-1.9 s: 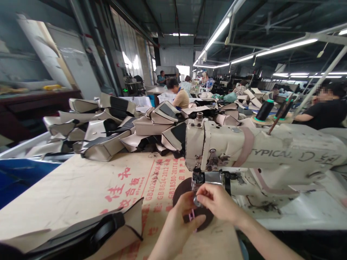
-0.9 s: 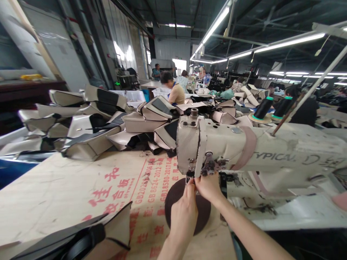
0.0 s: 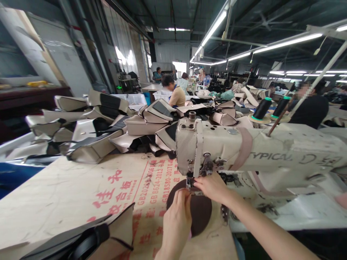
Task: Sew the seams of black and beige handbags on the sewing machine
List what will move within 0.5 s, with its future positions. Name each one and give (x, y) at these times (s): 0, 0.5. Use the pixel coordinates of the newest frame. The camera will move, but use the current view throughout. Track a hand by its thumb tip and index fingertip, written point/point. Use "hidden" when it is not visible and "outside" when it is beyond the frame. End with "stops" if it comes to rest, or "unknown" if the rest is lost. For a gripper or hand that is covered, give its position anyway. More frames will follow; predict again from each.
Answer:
left hand: (189, 198)/(190, 195) (193, 200)/(194, 201)

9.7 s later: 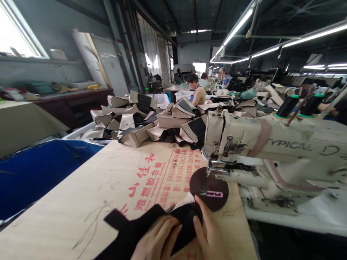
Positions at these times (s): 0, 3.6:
black and beige handbag: (146, 233) (171, 159)
right hand: (196, 220)/(198, 198) (210, 164)/(204, 167)

